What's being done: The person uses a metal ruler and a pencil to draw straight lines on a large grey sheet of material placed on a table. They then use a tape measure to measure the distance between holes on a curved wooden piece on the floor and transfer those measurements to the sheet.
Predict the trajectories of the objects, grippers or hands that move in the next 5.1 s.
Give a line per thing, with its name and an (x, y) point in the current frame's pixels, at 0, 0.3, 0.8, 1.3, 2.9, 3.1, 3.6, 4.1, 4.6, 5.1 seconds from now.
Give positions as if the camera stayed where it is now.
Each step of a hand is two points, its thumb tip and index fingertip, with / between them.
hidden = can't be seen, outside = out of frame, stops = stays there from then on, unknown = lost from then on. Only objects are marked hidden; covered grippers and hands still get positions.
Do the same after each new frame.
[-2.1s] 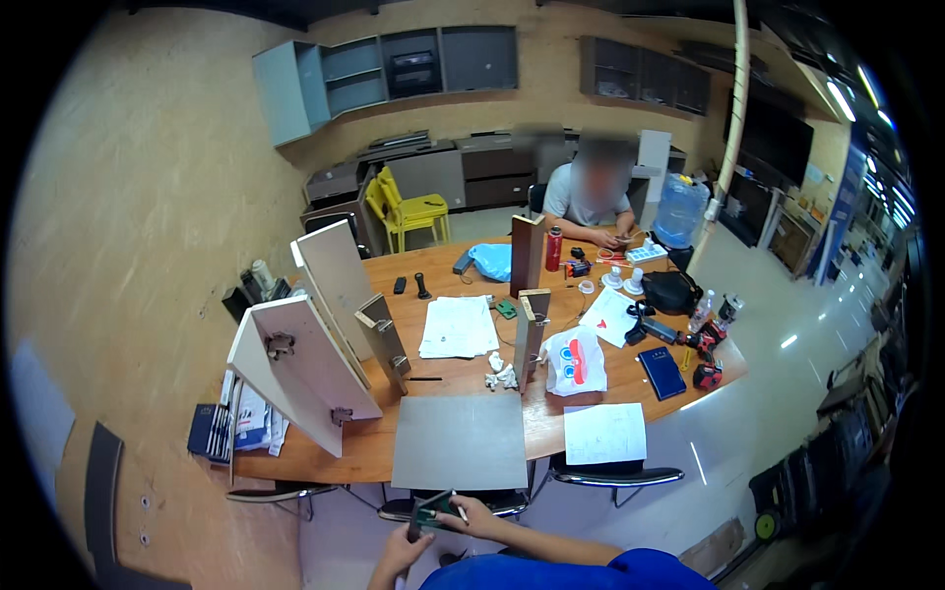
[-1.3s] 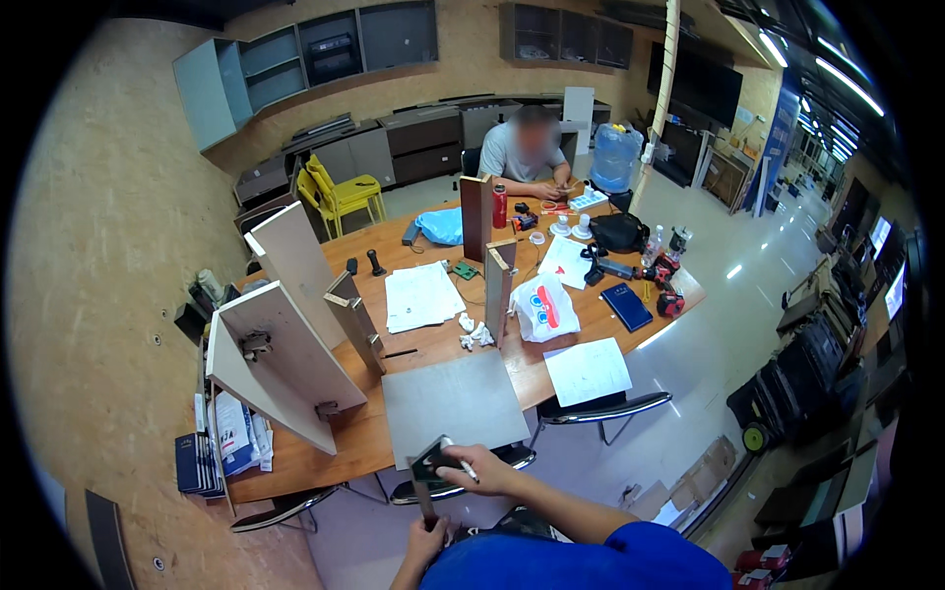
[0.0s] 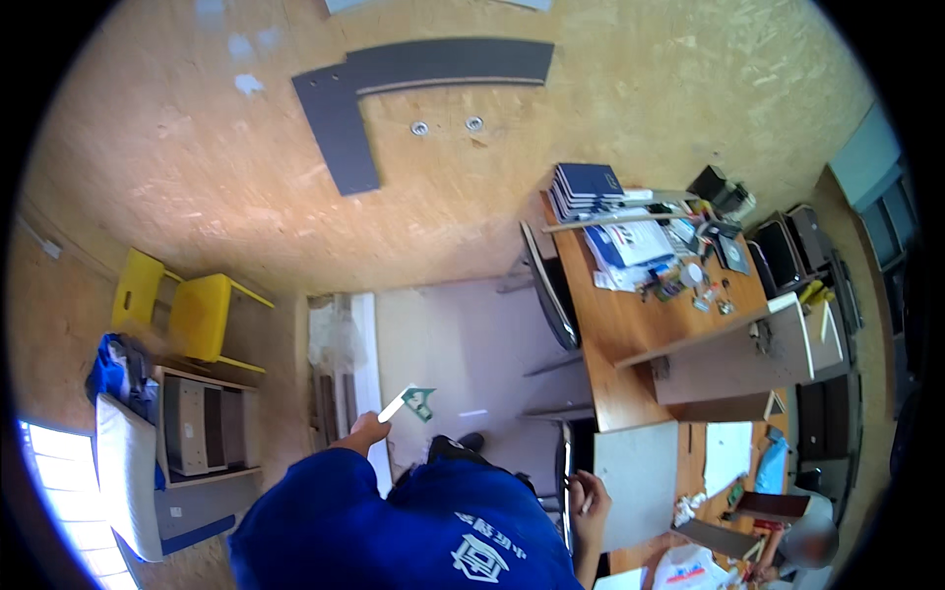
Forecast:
metal combination square ruler with green head: (409, 398) (524, 436) (449, 387) (519, 453) (507, 450) (454, 409) (464, 356) (497, 212) (452, 158) (466, 165)
white pencil: (583, 503) (562, 502) hidden hidden (538, 493) (485, 455) (490, 357) (545, 238) (489, 174) (504, 217)
left hand: (389, 423)/(379, 422) (491, 442)/(482, 437) (419, 402)/(408, 395) (484, 451)/(475, 444) (474, 475)/(462, 471) (401, 436)/(390, 431) (408, 389)/(393, 387) (387, 215)/(391, 218) (378, 174)/(379, 178) (387, 171)/(391, 173)
right hand: (576, 483)/(578, 474) (552, 486)/(555, 476) (531, 559)/(535, 554) (540, 555)/(545, 549) (525, 486)/(521, 486) (466, 450)/(461, 450) (478, 371)/(476, 373) (530, 230)/(532, 230) (477, 164)/(474, 167) (478, 177)/(476, 178)

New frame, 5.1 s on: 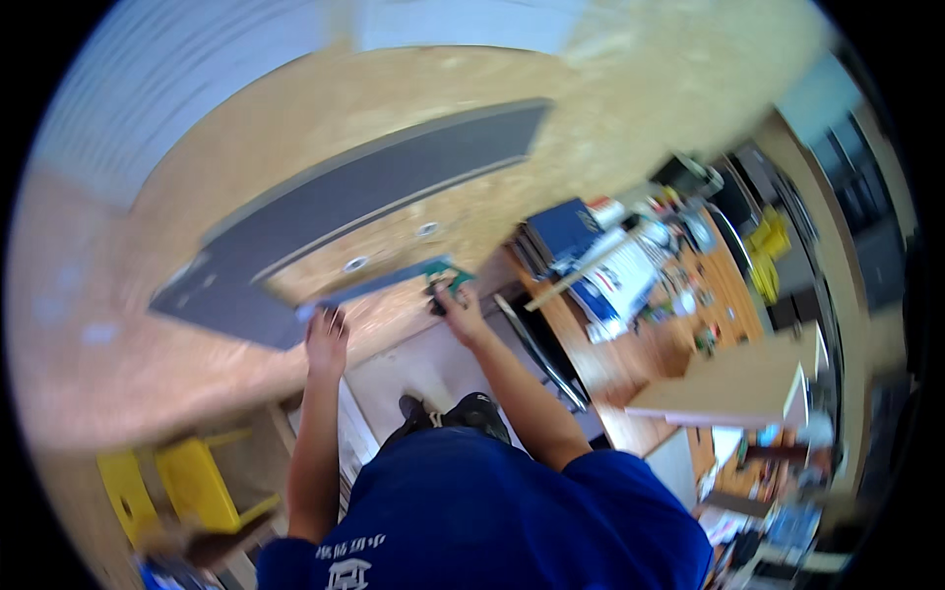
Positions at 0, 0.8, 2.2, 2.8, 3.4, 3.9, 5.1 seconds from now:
metal combination square ruler with green head: (413, 271) (532, 384) outside outside (679, 583) (669, 562) outside
white pencil: (491, 342) (549, 425) outside outside outside outside outside
left hand: (317, 311)/(323, 310) (517, 372)/(527, 376) outside outside outside (654, 581)/(652, 572) outside
right hand: (436, 287)/(432, 286) (540, 413)/(538, 407) outside outside outside outside outside

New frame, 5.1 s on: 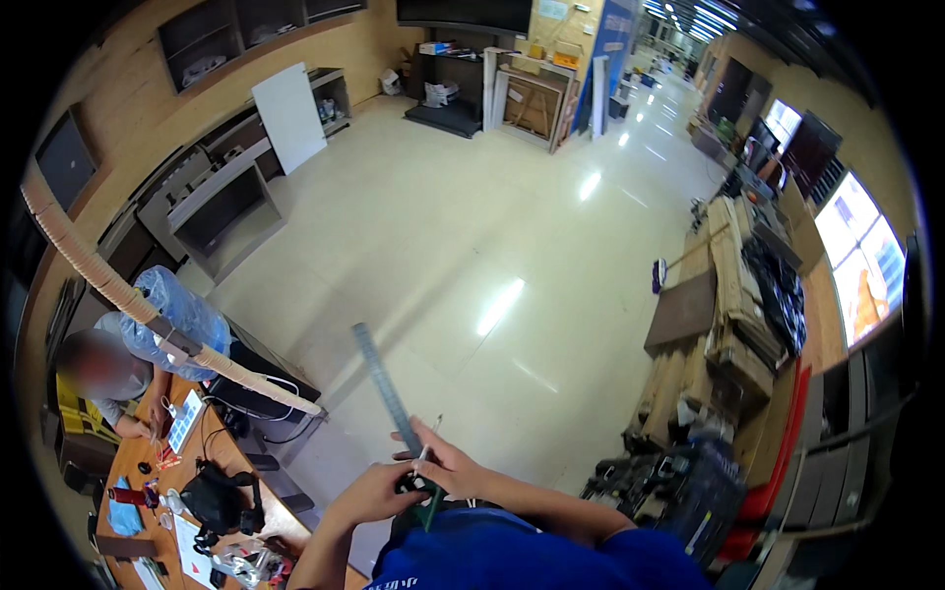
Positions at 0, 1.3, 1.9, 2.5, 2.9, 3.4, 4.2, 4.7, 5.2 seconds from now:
metal combination square ruler with green head: (402, 425) (525, 137) (472, 96) (376, 93) (360, 84) (433, 63) (561, 80) (614, 91) (641, 93)
white pencil: (425, 448) (550, 136) (490, 95) (395, 91) (373, 80) (442, 68) (556, 80) (610, 92) (640, 96)
left hand: (421, 499)/(418, 477) (539, 150)/(540, 158) (482, 107)/(483, 107) (393, 94)/(391, 94) (371, 82)/(370, 84) (435, 66)/(437, 68) (551, 78)/(557, 80) (605, 89)/(610, 92) (637, 93)/(641, 96)
right hand: (416, 461)/(412, 414) (539, 142)/(534, 133) (480, 97)/(477, 99) (400, 90)/(390, 88) (380, 82)/(376, 81) (437, 70)/(440, 70) (553, 81)/(557, 84) (607, 90)/(611, 93) (640, 93)/(641, 97)

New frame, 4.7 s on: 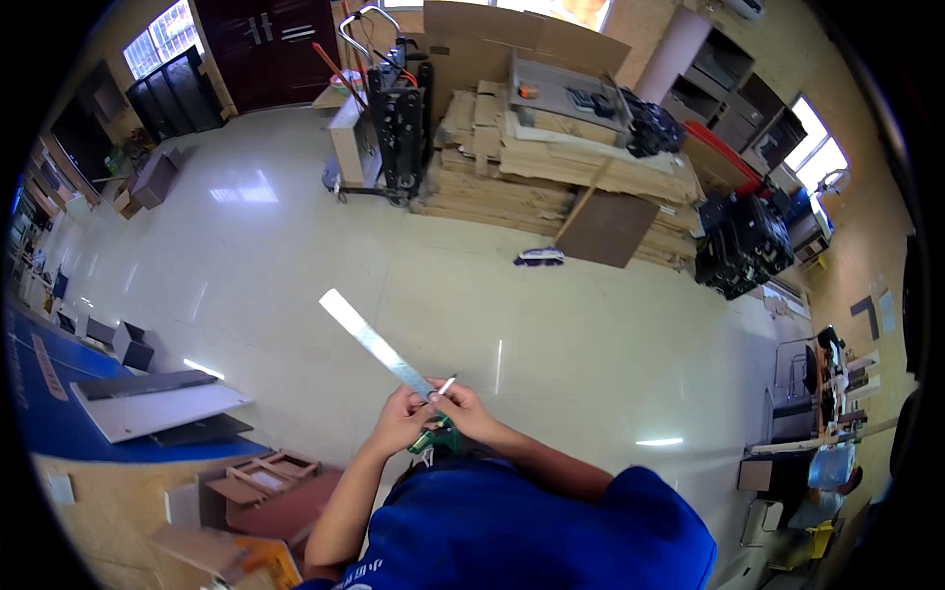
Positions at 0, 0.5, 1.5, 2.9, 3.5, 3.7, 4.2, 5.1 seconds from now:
metal combination square ruler with green head: (402, 369) (279, 256) (406, 103) (692, 260) (773, 319) (787, 336) (800, 313) (866, 304)
white pencil: (443, 388) (309, 265) (435, 123) (681, 275) (768, 333) (783, 349) (800, 326) hidden
orange tape measure: (526, 91) (526, 91) (529, 100) (707, 305) (770, 363) (786, 375) (822, 353) (845, 359)
left hand: (433, 406)/(434, 387) (298, 272)/(303, 260) (416, 111)/(415, 108) (678, 263)/(686, 272) (765, 324)/(768, 328) (782, 341)/(783, 344) (800, 324)/(800, 322) (868, 290)/(870, 298)
right hand: (431, 398)/(419, 382) (302, 264)/(296, 260) (525, 116)/(533, 97) (710, 323)/(705, 312) (772, 379)/(765, 369) (786, 388)/(782, 379) (821, 363)/(819, 355) (847, 367)/(844, 361)

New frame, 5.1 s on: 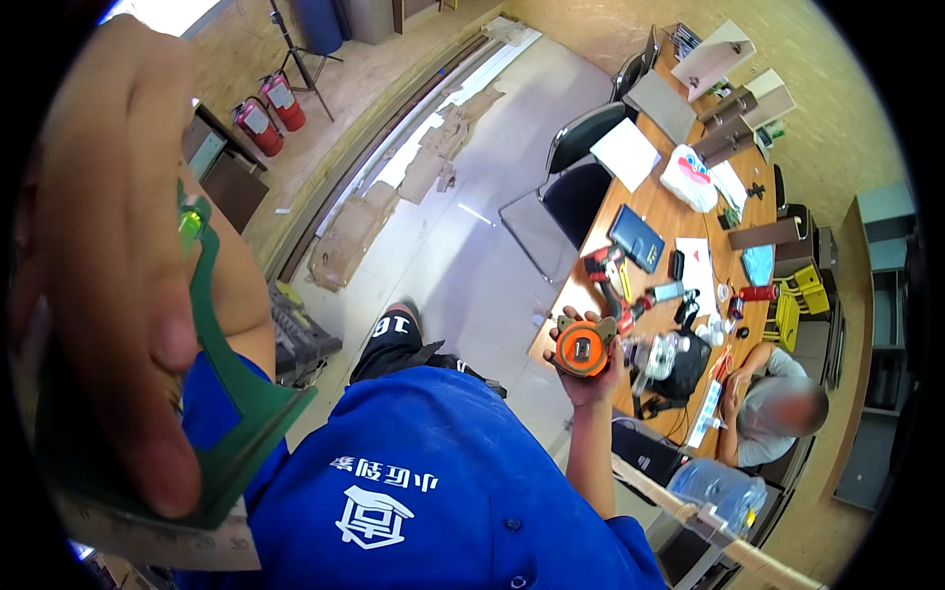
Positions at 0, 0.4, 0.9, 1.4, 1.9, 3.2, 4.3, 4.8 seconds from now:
metal combination square ruler with green head: (236, 435) outside outside outside outside outside (629, 11) (665, 74)
white pencil: hidden hidden hidden hidden hidden hidden (630, 20) (658, 81)
orange tape measure: (582, 348) (612, 195) (652, 134) (650, 110) (629, 87) outside (637, 62) (645, 113)
left hand: (65, 364)/(110, 424) outside outside outside outside outside (626, 12)/(628, 19) (656, 73)/(664, 85)
right hand: (622, 343)/(591, 317) (647, 195)/(619, 172) (678, 143)/(661, 125) (675, 124)/(668, 112) (651, 100)/(648, 95) outside (655, 68)/(651, 72) (658, 125)/(655, 123)

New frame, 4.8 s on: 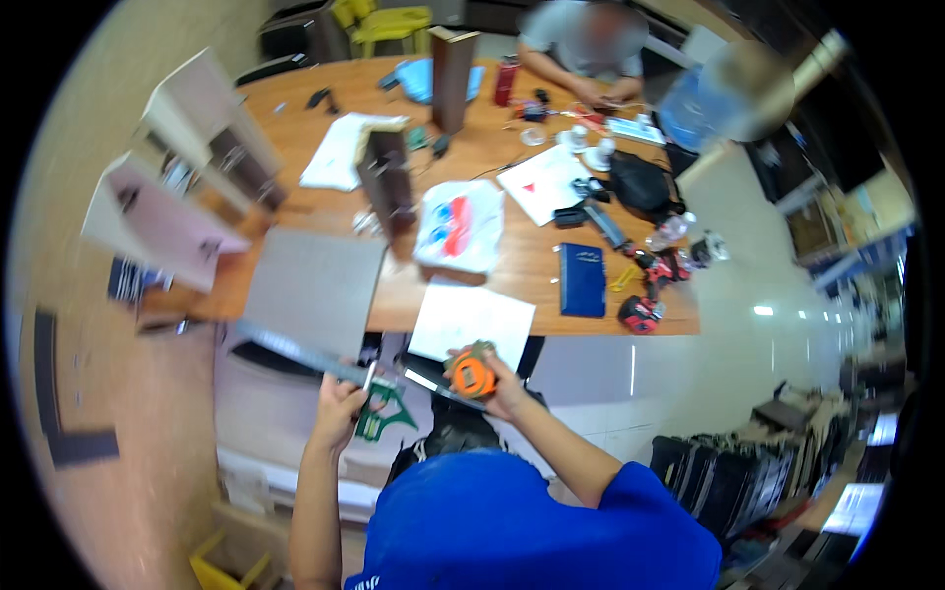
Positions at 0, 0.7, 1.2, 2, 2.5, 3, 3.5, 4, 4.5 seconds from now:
metal combination square ruler with green head: (340, 370) (444, 306) (447, 304) (448, 296) (448, 296) (448, 296) (448, 296) (448, 296) hidden
white pencil: (369, 376) (467, 320) (457, 299) hidden hidden hidden hidden hidden hidden
orange tape measure: (471, 375) (534, 419) (531, 425) (469, 358) (286, 406) (244, 378) (288, 389) (231, 485) (191, 527)
left hand: (368, 392)/(351, 358) (460, 327)/(461, 316) (452, 307)/(449, 308) (448, 371)/(450, 326) (305, 428)/(288, 382) (213, 378)/(238, 353) (298, 378)/(300, 371) (243, 472)/(251, 484) (199, 507)/(211, 518)
right hand: (486, 348)/(465, 349) (562, 412)/(547, 396) (558, 422)/(544, 406) (498, 344)/(477, 331) (282, 397)/(286, 379) (267, 376)/(274, 371) (294, 377)/(305, 375) (261, 396)/(262, 394) (155, 376)/(156, 372)

